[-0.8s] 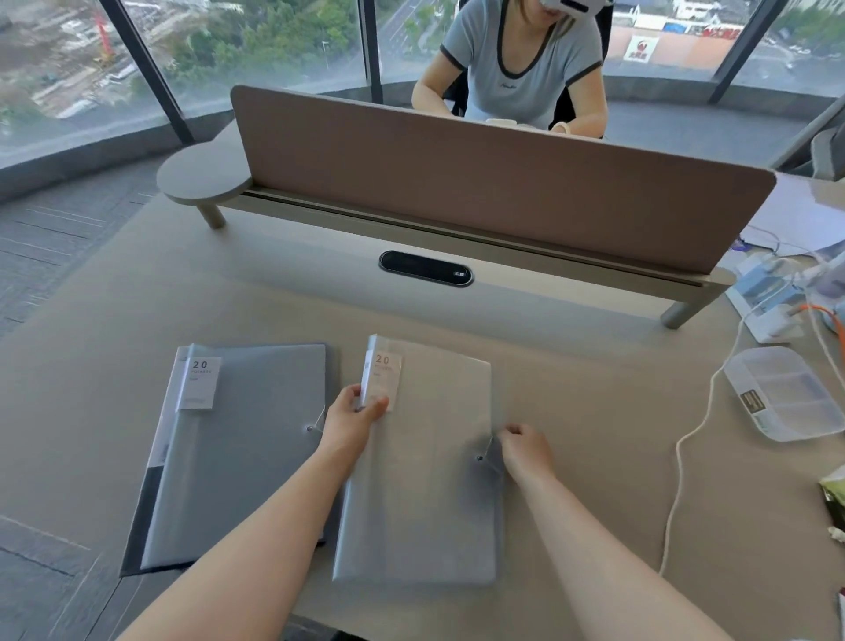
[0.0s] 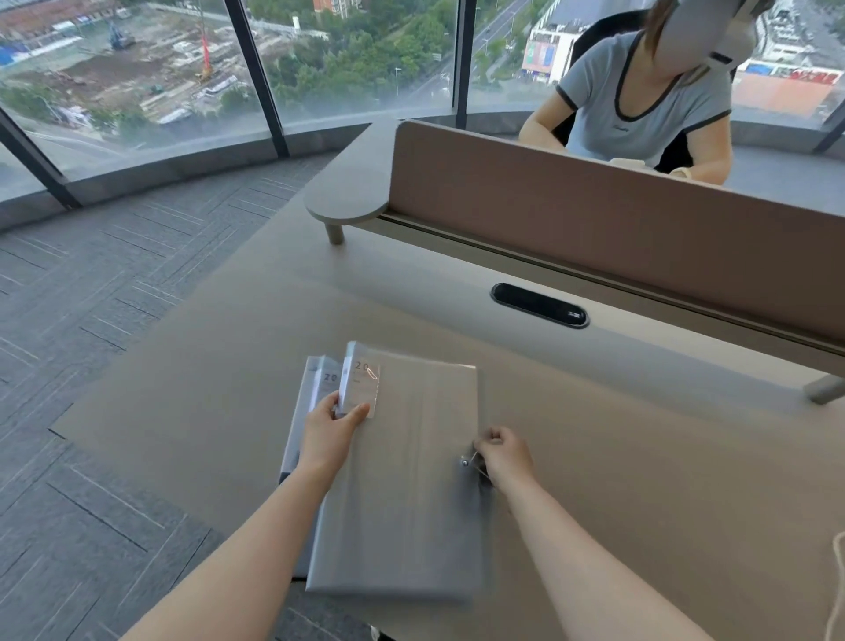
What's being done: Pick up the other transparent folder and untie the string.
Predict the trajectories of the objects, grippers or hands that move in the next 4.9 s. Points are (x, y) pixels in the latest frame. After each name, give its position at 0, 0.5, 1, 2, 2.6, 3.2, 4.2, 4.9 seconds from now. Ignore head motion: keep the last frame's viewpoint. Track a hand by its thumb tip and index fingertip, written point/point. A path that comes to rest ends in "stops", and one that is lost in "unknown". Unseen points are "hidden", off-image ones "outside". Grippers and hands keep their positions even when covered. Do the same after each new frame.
translucent white folder with string: (400, 469) (370, 460) (363, 461) (366, 463) (382, 450) (338, 373) (285, 325) (281, 323)
stack of transparent and black folders: (312, 397) (312, 397) (312, 397) (326, 433) (359, 438) (285, 329) (214, 243) (209, 232)
left hand: (366, 409)/(366, 401) (334, 402)/(320, 409) (324, 400)/(312, 411) (340, 414)/(332, 428) (354, 403)/(351, 411) (317, 322)/(320, 336) (274, 282)/(278, 290) (275, 278)/(278, 287)
right hand: (475, 447)/(478, 447) (438, 435)/(441, 437) (447, 446)/(439, 448) (451, 457)/(445, 453) (465, 449)/(453, 435) (418, 379)/(409, 367) (347, 335)/(344, 328) (348, 340)/(341, 341)

